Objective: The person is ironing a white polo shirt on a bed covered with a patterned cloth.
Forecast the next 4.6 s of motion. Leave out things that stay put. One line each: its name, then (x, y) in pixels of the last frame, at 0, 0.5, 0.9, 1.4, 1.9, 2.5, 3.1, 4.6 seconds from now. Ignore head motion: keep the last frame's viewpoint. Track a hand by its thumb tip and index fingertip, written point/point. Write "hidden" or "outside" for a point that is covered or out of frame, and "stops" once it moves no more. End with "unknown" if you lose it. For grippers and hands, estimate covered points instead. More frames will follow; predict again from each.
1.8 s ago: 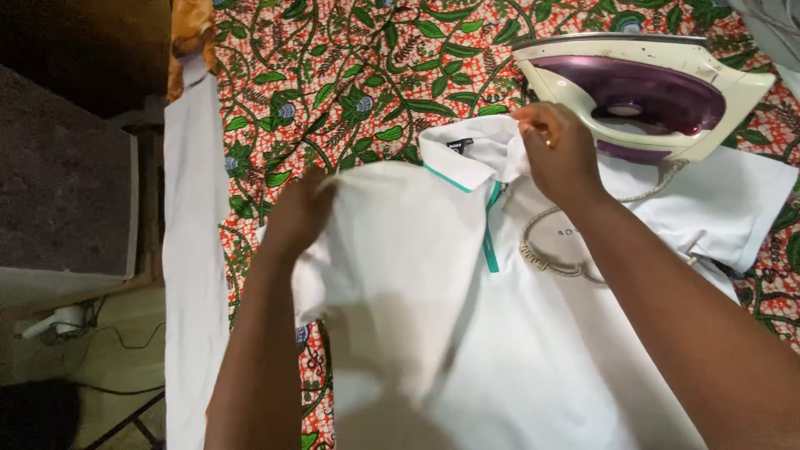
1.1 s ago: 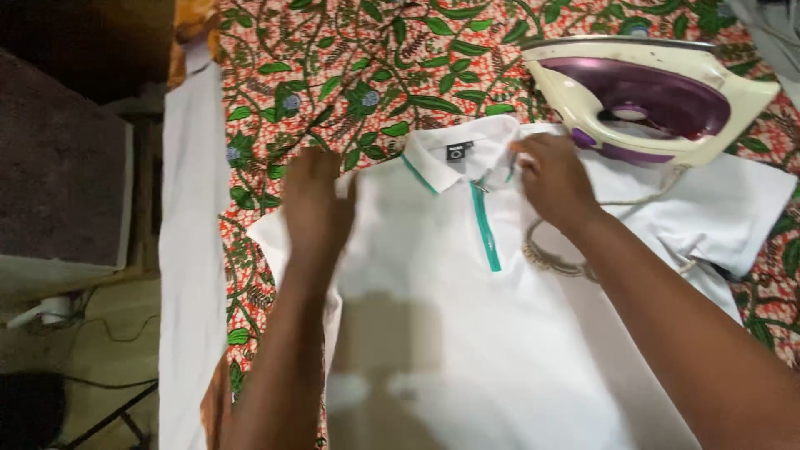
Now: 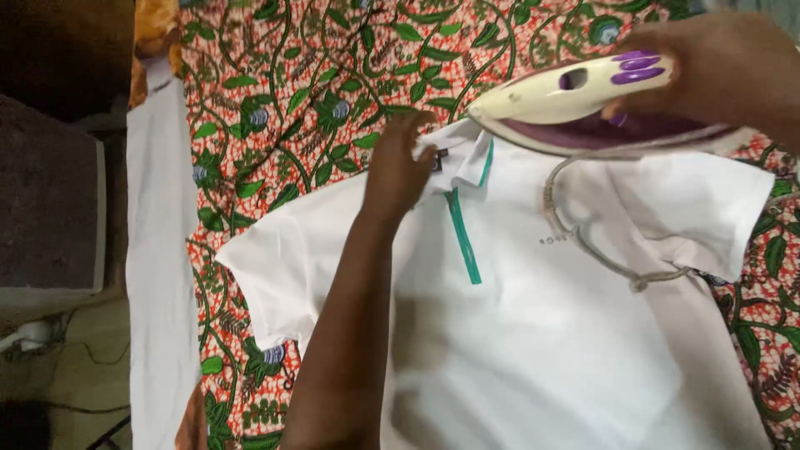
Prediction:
white polo shirt: (506, 325) (503, 333) (494, 336) (494, 336) (494, 336) (494, 336) (494, 336) (494, 314)
cream and purple iron: (600, 110) (527, 166) (498, 148) (509, 140) (467, 139) (516, 129) (450, 183) (430, 187)
left hand: (438, 157)/(435, 115) (403, 200)/(402, 175) (404, 197)/(383, 165) (405, 197)/(382, 166) (407, 197)/(383, 167) (405, 197)/(380, 168) (388, 186)/(357, 158) (353, 148)/(351, 154)
right hand: (613, 113)/(629, 53) (523, 166)/(525, 112) (483, 143)/(495, 86) (497, 136)/(516, 72) (460, 128)/(472, 67) (500, 113)/(527, 55) (460, 143)/(469, 87) (437, 160)/(443, 109)

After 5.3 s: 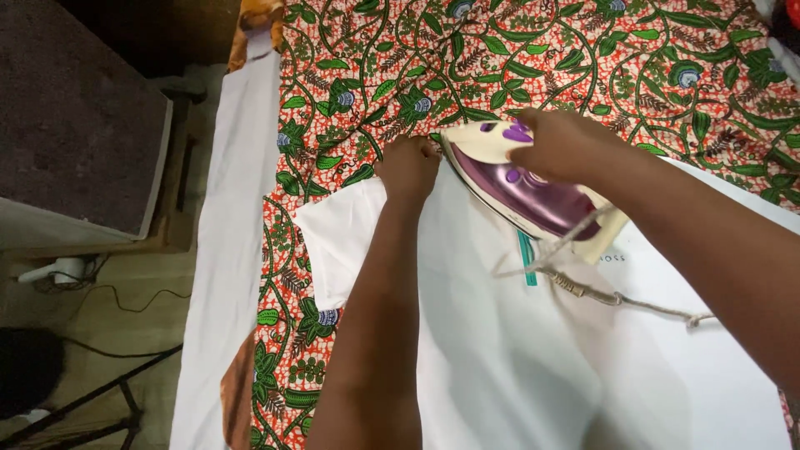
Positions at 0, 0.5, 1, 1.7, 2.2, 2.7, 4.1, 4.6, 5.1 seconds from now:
white polo shirt: (538, 325) (534, 335) (534, 335) (534, 335) (534, 335) (534, 335) (534, 335) (586, 315) (555, 297)
cream and purple iron: (525, 181) (508, 158) (545, 177) (544, 169) (723, 62) (744, 120) (724, 110) stops
left hand: (434, 155)/(433, 158) (451, 153)/(450, 136) (492, 190)/(467, 161) (492, 192)/(463, 159) (487, 194)/(467, 157) (479, 199)/(469, 162) (453, 413)/(436, 385) (388, 425)/(369, 405) (292, 402)/(313, 355)
right hand: (516, 158)/(523, 116) (498, 138)/(505, 97) (539, 151)/(553, 111) (543, 145)/(558, 110) (695, 98)/(700, 68) (710, 168)/(711, 127) outside outside outside

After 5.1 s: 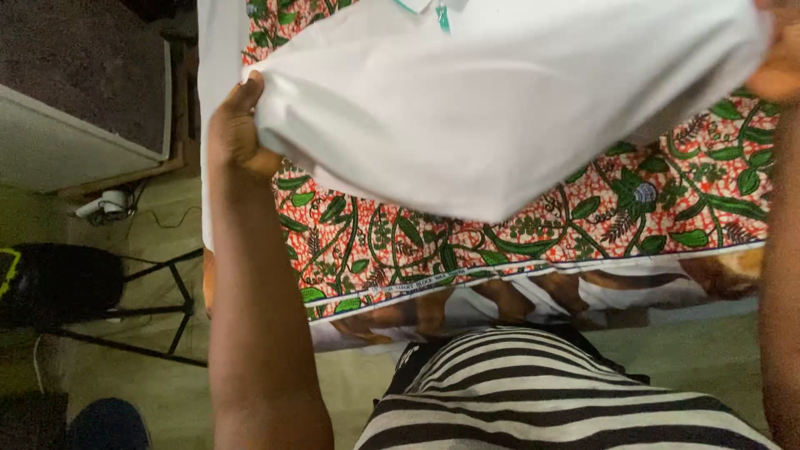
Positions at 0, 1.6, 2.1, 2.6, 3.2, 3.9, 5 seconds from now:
white polo shirt: (500, 87) (440, 144) (440, 144) (440, 144) (495, 93) (491, 81) (478, 78)
cream and purple iron: outside outside outside outside (604, 164) (485, 170) (418, 175)
left hand: (279, 99)/(295, 99) (296, 219)/(304, 228) unknown
right hand: (745, 66)/(742, 73) outside outside outside (629, 153)/(636, 123) (473, 166)/(470, 132) (393, 174)/(386, 143)

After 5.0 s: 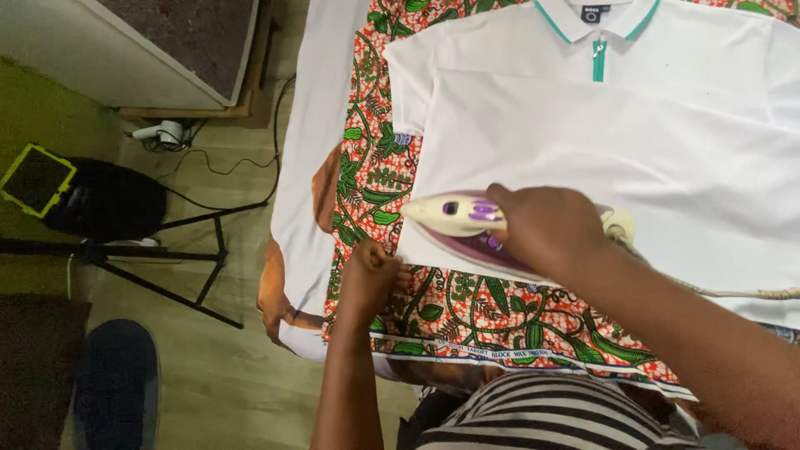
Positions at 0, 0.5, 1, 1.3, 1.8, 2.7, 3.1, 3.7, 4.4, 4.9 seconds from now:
white polo shirt: (600, 144) (616, 148) (616, 148) (616, 148) (616, 148) (620, 151) (614, 152) (653, 151) stops
cream and purple iron: (506, 231) (616, 278) (665, 255) (690, 236) (673, 231) (539, 229) (504, 228) (670, 250) (793, 283) outside
left hand: (396, 260)/(384, 260) (406, 250)/(396, 240) (529, 253)/(509, 197) (529, 251)/(500, 194) (516, 256)/(469, 195) (407, 255)/(394, 247) (402, 254)/(387, 246) (550, 243)/(537, 197) (571, 263)/(554, 198) (619, 271)/(597, 198)
right hand: (496, 240)/(495, 203) (617, 293)/(629, 252) (661, 258)/(690, 233) (688, 238)/(717, 203) (660, 241)/(677, 204) (539, 231)/(538, 204) (506, 226)/(494, 200) (659, 260)/(673, 219) (783, 284)/outside (795, 271)/outside

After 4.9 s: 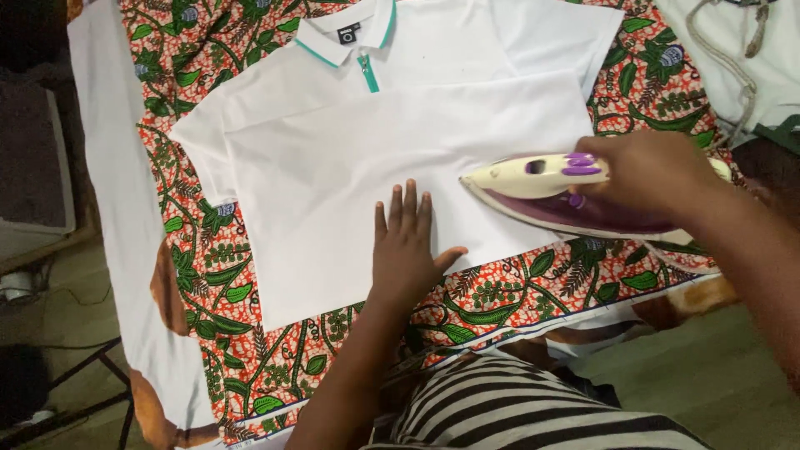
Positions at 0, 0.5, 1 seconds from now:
cream and purple iron: (575, 194) (588, 197) (635, 201)
left hand: (463, 250)/(421, 194) (463, 254)/(424, 194) (514, 278)/(496, 204)
right hand: (577, 197)/(579, 165) (599, 204)/(583, 166) (646, 213)/(621, 171)

